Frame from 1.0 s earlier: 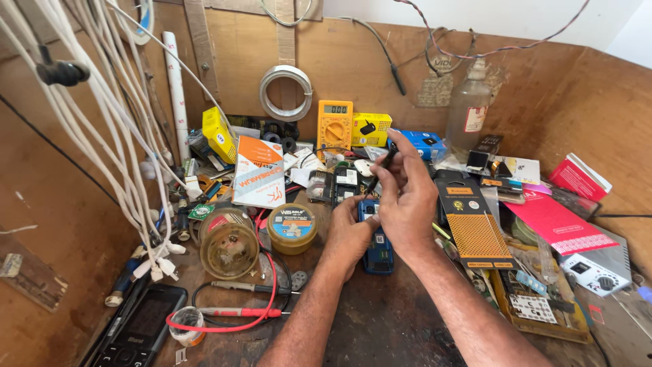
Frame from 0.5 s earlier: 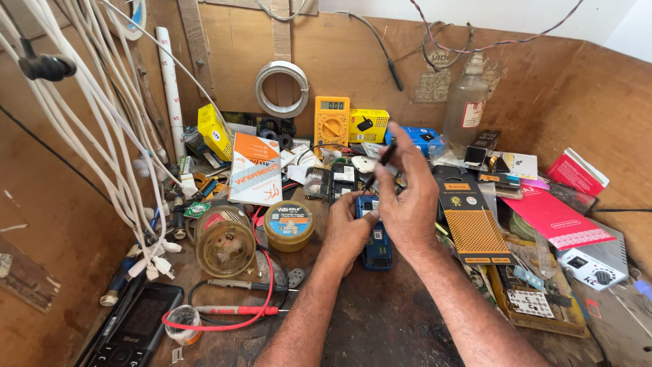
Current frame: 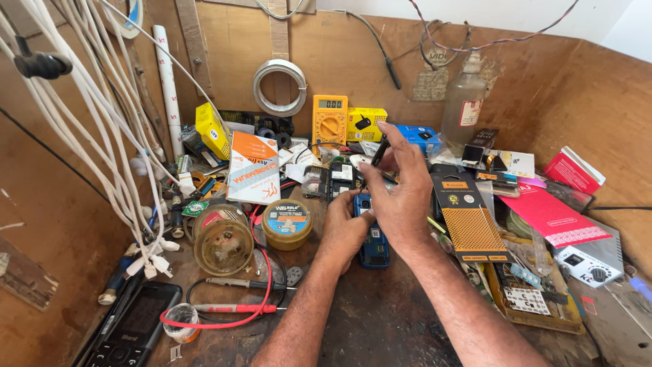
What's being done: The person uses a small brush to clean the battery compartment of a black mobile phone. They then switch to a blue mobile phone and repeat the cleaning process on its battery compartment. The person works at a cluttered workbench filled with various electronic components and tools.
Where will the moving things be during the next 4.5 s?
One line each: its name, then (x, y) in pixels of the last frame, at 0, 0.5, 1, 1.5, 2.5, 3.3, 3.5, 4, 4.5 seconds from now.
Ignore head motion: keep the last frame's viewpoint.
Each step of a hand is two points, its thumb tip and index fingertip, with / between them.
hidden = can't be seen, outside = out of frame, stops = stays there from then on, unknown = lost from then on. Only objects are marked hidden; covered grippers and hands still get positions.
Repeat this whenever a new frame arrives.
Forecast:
blue mobile phone: (372, 233) (367, 226) (375, 198) (382, 208) (413, 172) (413, 176) stops
black keypad mobile phone: (341, 178) (341, 178) (341, 178) (341, 178) hidden (352, 161) (363, 179) (360, 200) (356, 197)
thin black-handled tool: (377, 158) (429, 174) (442, 184) (433, 187) (429, 188) (434, 182) (434, 192) (434, 219) (435, 247)
flat black and orange package: (466, 214) (466, 214) (466, 214) (466, 214) (466, 214) (466, 214) (466, 214) (495, 218) (479, 219)
left hand: (377, 210)/(370, 192) (369, 200)/(359, 192) (367, 210)/(372, 185) (364, 228)/(372, 213) (340, 167)/(339, 140) (362, 173)/(337, 151) (352, 162)/(359, 163) (348, 181)/(363, 186) (346, 185)/(350, 179)
right hand: (367, 169)/(384, 128) (427, 178)/(464, 140) (433, 188)/(467, 155) (428, 189)/(461, 157) (411, 184)/(412, 187) (426, 186)/(434, 186) (427, 184)/(436, 184) (421, 177)/(433, 168) (376, 211)/(374, 183)

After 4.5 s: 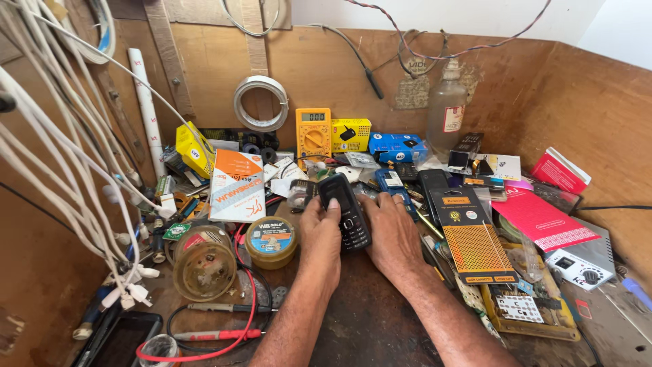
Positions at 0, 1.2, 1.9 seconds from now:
flat black and orange package: (468, 228) (459, 212) (464, 227)
left hand: (333, 201)/(338, 194) (338, 218)/(342, 194) (348, 214)/(344, 200)
right hand: (366, 225)/(362, 197) (437, 252)/(441, 242) (433, 244)/(444, 234)

